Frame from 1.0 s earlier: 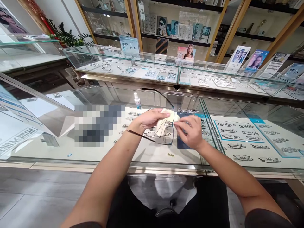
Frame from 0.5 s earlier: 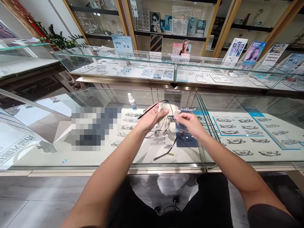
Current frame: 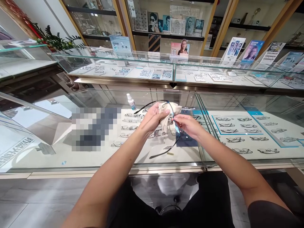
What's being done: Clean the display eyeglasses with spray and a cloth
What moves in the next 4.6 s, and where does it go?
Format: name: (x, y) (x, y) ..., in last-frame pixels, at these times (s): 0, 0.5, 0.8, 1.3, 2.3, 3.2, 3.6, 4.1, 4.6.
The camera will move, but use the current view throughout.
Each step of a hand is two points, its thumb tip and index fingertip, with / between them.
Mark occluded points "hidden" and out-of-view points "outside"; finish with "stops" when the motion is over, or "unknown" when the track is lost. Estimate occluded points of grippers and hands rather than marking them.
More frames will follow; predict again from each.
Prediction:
black and blue framed eyeglasses: (173, 118) (175, 120) (174, 121) (177, 116) (178, 112) (180, 110) (191, 103) (193, 101) (199, 97)
pale yellow cleaning cloth: (168, 115) (167, 121) (166, 122) (169, 115) (175, 125) (177, 127) (150, 115) (122, 123) (121, 125)
left hand: (172, 111)/(166, 107) (174, 119)/(172, 118) (175, 118)/(170, 117) (168, 105)/(168, 113) (180, 116)/(180, 120) (185, 120)/(173, 125) (155, 102)/(152, 113) (134, 112)/(124, 115) (172, 113)/(170, 106)
right hand: (174, 118)/(172, 120) (175, 118)/(176, 122) (174, 120)/(175, 123) (177, 115)/(177, 118) (179, 110)/(177, 112) (181, 107)/(180, 111) (191, 101)/(190, 103) (194, 99)/(193, 102) (199, 97)/(198, 98)

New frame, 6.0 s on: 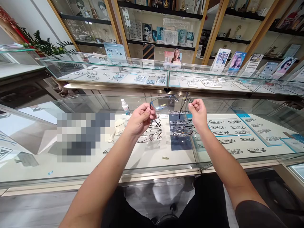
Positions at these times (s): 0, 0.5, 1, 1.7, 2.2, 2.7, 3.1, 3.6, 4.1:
black and blue framed eyeglasses: (171, 100) (168, 100) (167, 104) stops
left hand: (153, 109)/(151, 111) (152, 111)/(148, 111) (149, 104)/(145, 102) (151, 108)/(148, 101) (160, 111)/(151, 102) (158, 111)/(147, 102) (160, 112)/(148, 103) stops
right hand: (188, 102)/(193, 105) (186, 106)/(187, 102) (187, 107)/(186, 105) (187, 108)/(185, 107) (189, 107)/(188, 105) (177, 113)/(183, 104) stops

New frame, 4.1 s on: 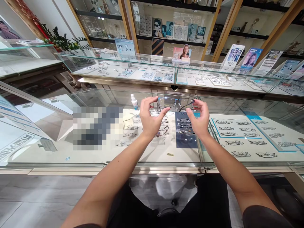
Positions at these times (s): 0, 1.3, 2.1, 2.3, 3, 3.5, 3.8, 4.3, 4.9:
black and blue framed eyeglasses: (176, 102) (178, 103) (176, 101) (175, 102) (171, 102) (171, 102) (171, 104) (173, 109) (173, 111)
left hand: (170, 108)/(159, 98) (170, 108)/(160, 100) (169, 107)/(160, 98) (168, 107)/(159, 97) (168, 108)/(153, 95) (168, 108)/(155, 95) (169, 108)/(156, 95) (176, 116)/(170, 102) (175, 118)/(171, 102)
right hand: (188, 109)/(193, 101) (189, 108)/(194, 101) (188, 109)/(193, 101) (187, 111)/(192, 100) (190, 107)/(189, 101) (189, 106)/(183, 103) (189, 107)/(183, 104) (181, 114)/(179, 115) (179, 117)/(179, 120)

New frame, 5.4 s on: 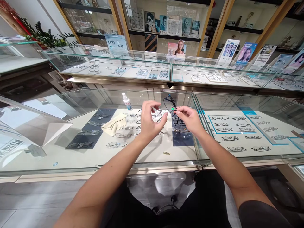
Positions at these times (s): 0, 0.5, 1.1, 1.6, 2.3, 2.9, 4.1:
black and blue framed eyeglasses: (172, 109) (169, 109) (172, 110) (187, 107) (184, 108) hidden hidden
thin dark-rimmed eyeglasses: hidden hidden hidden hidden hidden (182, 106) (172, 110)
left hand: (165, 113)/(161, 106) (171, 111)/(168, 114) (171, 109)/(168, 112) (183, 106)/(181, 107) (185, 108)/(183, 107) (181, 105)/(181, 104) (173, 109)/(170, 113)
right hand: (175, 112)/(175, 113) (172, 116)/(169, 114) (173, 114)/(175, 116) (210, 92)/(213, 104) (201, 97)/(206, 106) (201, 97)/(204, 104) (171, 115)/(175, 115)

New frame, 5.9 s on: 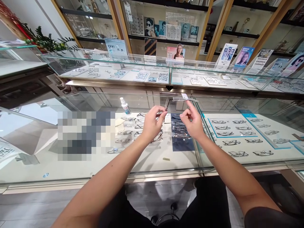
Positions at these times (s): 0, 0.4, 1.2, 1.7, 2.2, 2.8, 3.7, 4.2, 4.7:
thin dark-rimmed eyeglasses: (175, 101) (173, 114) (175, 119) (175, 120) (179, 116) (175, 118) (181, 112) stops
small white spray bottle: (125, 106) (125, 106) (125, 106) (125, 107) (149, 108) (160, 116) (166, 121) (154, 109) hidden
left hand: (167, 112)/(166, 114) (174, 117)/(172, 119) (154, 105)/(154, 105) (133, 108)/(124, 102) (143, 94)/(153, 110) (162, 106)/(164, 119) (172, 117)/(167, 128) (159, 105)/(159, 113) unknown
right hand: (180, 114)/(182, 101) (170, 123)/(168, 117) (173, 121)/(171, 120) (174, 119)/(172, 120) (178, 115)/(174, 118) (176, 119)/(171, 124) (181, 113)/(175, 116) stops

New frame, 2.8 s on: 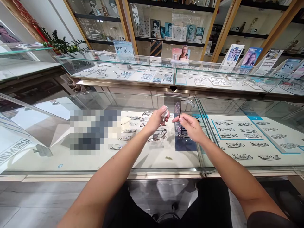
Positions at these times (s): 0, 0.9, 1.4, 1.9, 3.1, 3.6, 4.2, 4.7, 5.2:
thin dark-rimmed eyeglasses: (179, 118) (185, 112) (185, 111) (186, 111) (187, 110) (188, 110) (188, 111) stops
pale yellow cleaning cloth: (119, 126) (119, 126) (119, 126) (119, 126) (117, 132) (113, 133) (115, 138) (179, 153) (186, 149)
small white spray bottle: (164, 115) (170, 120) (159, 108) hidden (128, 106) stops
left hand: (167, 105)/(168, 118) (176, 116)/(171, 127) (164, 104)/(163, 112) unknown
right hand: (180, 118)/(174, 123) (185, 112)/(179, 116) (186, 112)/(180, 115) (186, 111)/(181, 115) (188, 111)/(182, 114) (189, 111)/(183, 114) (189, 110)/(183, 114) (189, 110)/(183, 114) (188, 112)/(181, 115)

